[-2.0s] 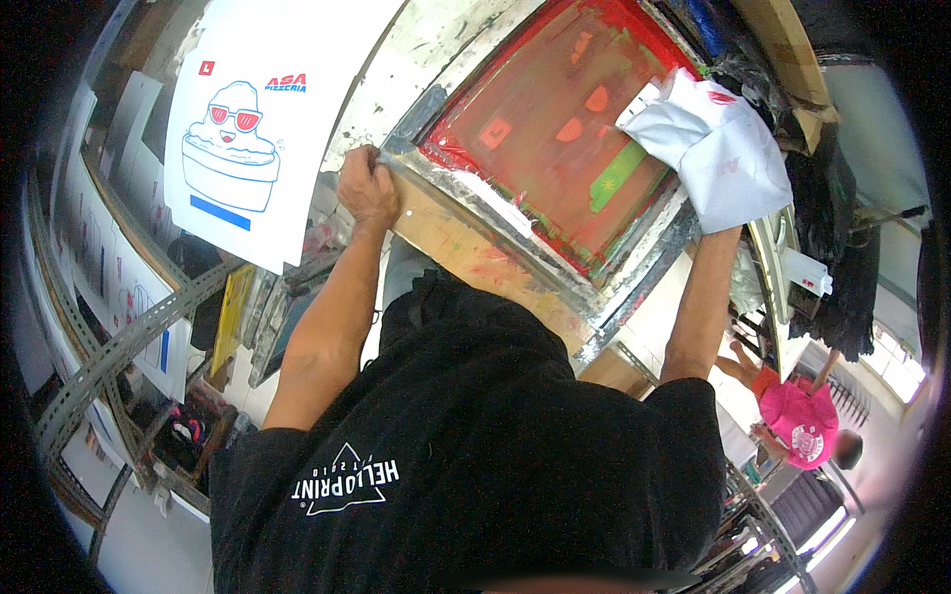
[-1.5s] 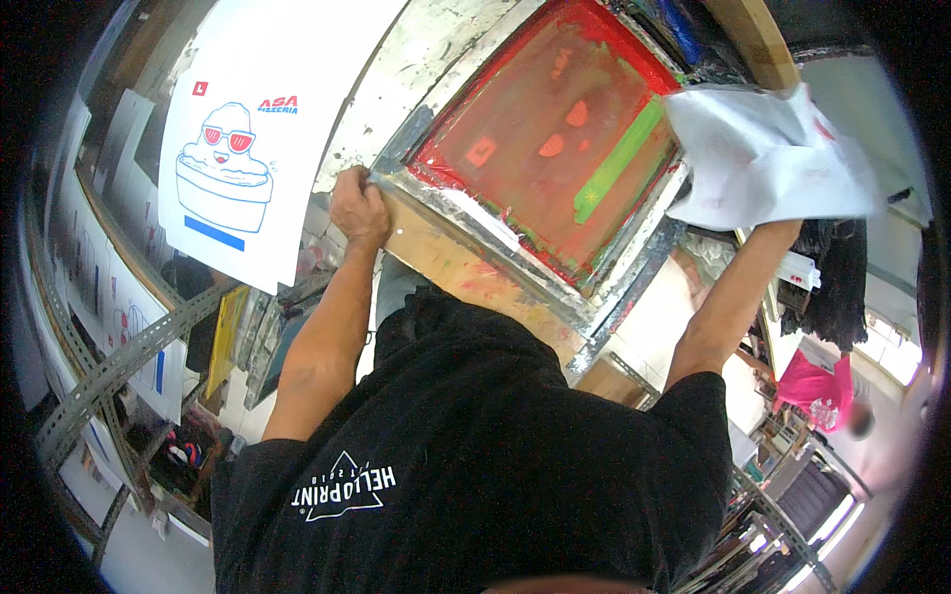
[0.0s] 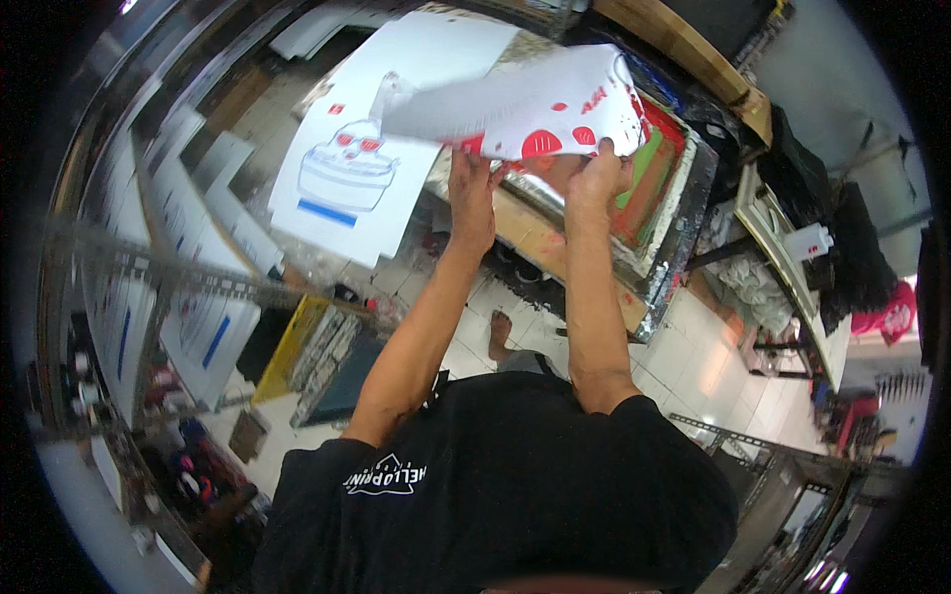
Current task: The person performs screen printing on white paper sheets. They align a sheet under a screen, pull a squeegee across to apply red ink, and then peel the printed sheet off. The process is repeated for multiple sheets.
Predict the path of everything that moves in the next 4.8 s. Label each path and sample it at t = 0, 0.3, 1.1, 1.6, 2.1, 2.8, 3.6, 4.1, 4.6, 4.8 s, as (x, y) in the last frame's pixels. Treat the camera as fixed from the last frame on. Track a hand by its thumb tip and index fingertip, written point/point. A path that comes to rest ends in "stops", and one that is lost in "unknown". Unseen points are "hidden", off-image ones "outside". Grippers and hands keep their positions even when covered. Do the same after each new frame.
white scrap paper with red ink prints: (520, 107) (416, 113) (312, 338) (423, 310) (426, 241) (447, 237) (435, 241) hidden hidden hidden
clear plastic bag: hidden hidden hidden (448, 265) (448, 265) (426, 248) (422, 244) hidden hidden hidden
left hand: (479, 150)/(474, 132) (419, 167)/(411, 156) (334, 351)/(329, 346) (443, 348)/(438, 348) (427, 280)/(422, 283) (396, 250)/(401, 252) (437, 291)/(435, 291) (411, 286)/(404, 274) (311, 216)/(329, 213) (316, 229)/(336, 236)
right hand: (606, 136)/(618, 131) (509, 168)/(511, 161) (351, 368)/(363, 330) (454, 312)/(457, 303) (455, 249)/(453, 238) (462, 248)/(455, 243) (453, 269)/(452, 259) (501, 339)/(500, 328) (601, 299)/(598, 291) (640, 284)/(640, 279)

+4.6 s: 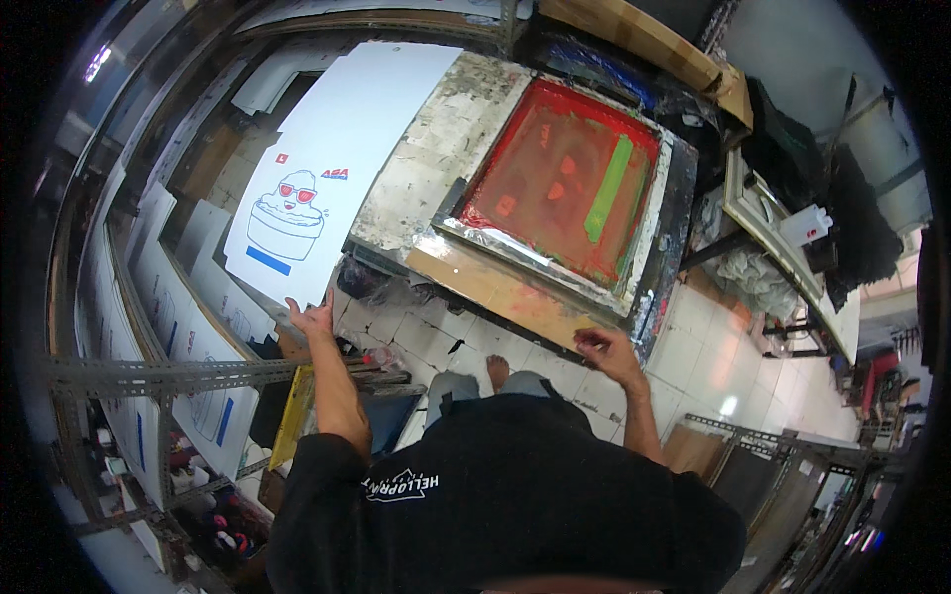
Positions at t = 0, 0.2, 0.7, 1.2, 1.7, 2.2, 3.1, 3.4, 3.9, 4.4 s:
left hand: (284, 298)/(302, 288) (293, 307)/(316, 307) (374, 288)/(377, 289) (391, 252)/(391, 251) (407, 210)/(407, 207) (578, 118)/(579, 113) (510, 57)/(509, 48) (491, 130)/(476, 108) (481, 148)/(482, 110) (402, 180)/(394, 176)
right hand: (580, 345)/(578, 336) (622, 321)/(621, 314) (645, 321)/(652, 315) (649, 317)/(651, 316) (646, 303)/(649, 302) (641, 310)/(650, 306) (637, 305)/(649, 305) (636, 308)/(649, 304) (636, 298)/(649, 301) (650, 311)/(667, 308)

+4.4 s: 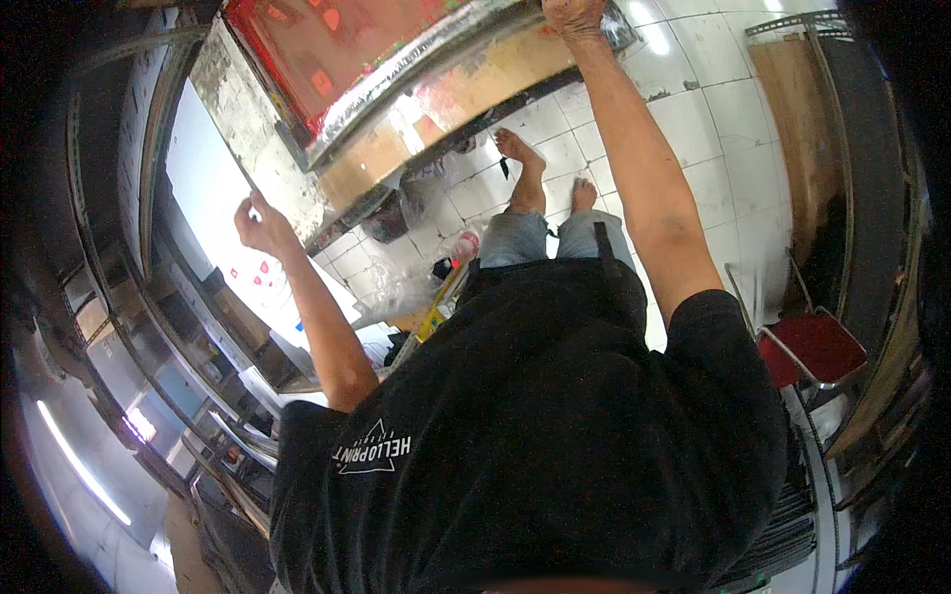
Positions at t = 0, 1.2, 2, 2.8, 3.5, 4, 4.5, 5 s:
roll of clear packing tape: hidden hidden hidden hidden (525, 157) (532, 173) (442, 185) (343, 142)
strip of clear tape: hidden hidden hidden hidden hidden hidden (397, 182) (267, 155)
left hand: (259, 193)/(256, 196) (505, 341)/(484, 338) (474, 317)/(451, 310) (446, 146)/(430, 136) (452, 129)/(440, 135) (442, 157)/(498, 164) (381, 174)/(384, 177) (228, 159)/(227, 164)
right hand: outside (466, 104)/(458, 86) (485, 78)/(482, 83) (478, 109)/(476, 114) (535, 158)/(528, 152) (554, 189)/(544, 161) (487, 203)/(453, 169) (375, 157)/(347, 121)

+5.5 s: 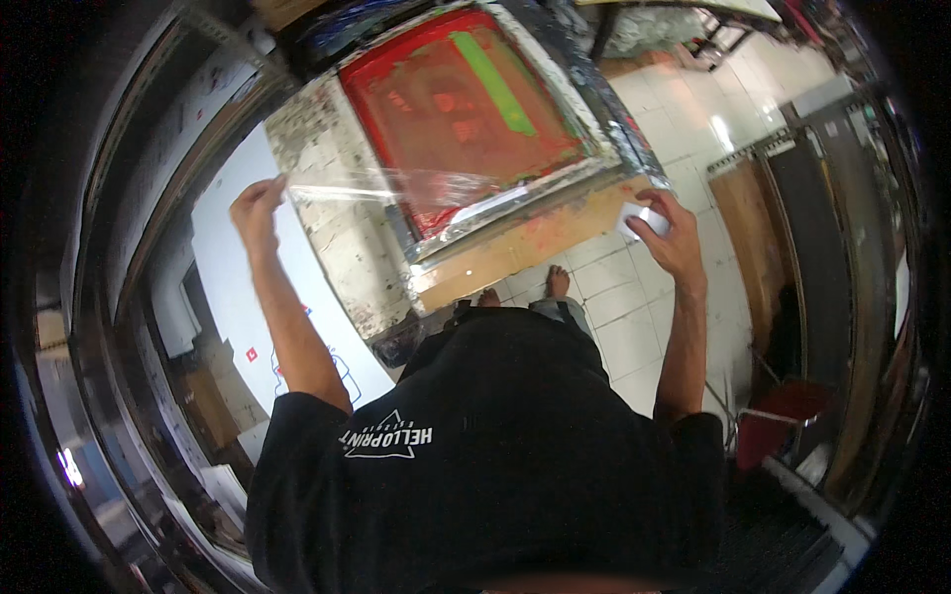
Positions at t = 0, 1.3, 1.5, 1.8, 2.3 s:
roll of clear packing tape: (643, 221) (729, 131) (663, 145) (658, 164) (626, 22)
strip of clear tape: (438, 189) (444, 590) (485, 575) (516, 555) (493, 494)
left hand: (274, 183)/(270, 186) (117, 461)/(117, 453) (140, 492)/(141, 481) (174, 527)/(172, 519) (202, 510)/(198, 502)
right hand: (631, 223)/(637, 197) (724, 145)/(747, 144) (647, 149)/(655, 137) (644, 181)/(653, 160) (708, 187)/(692, 122)

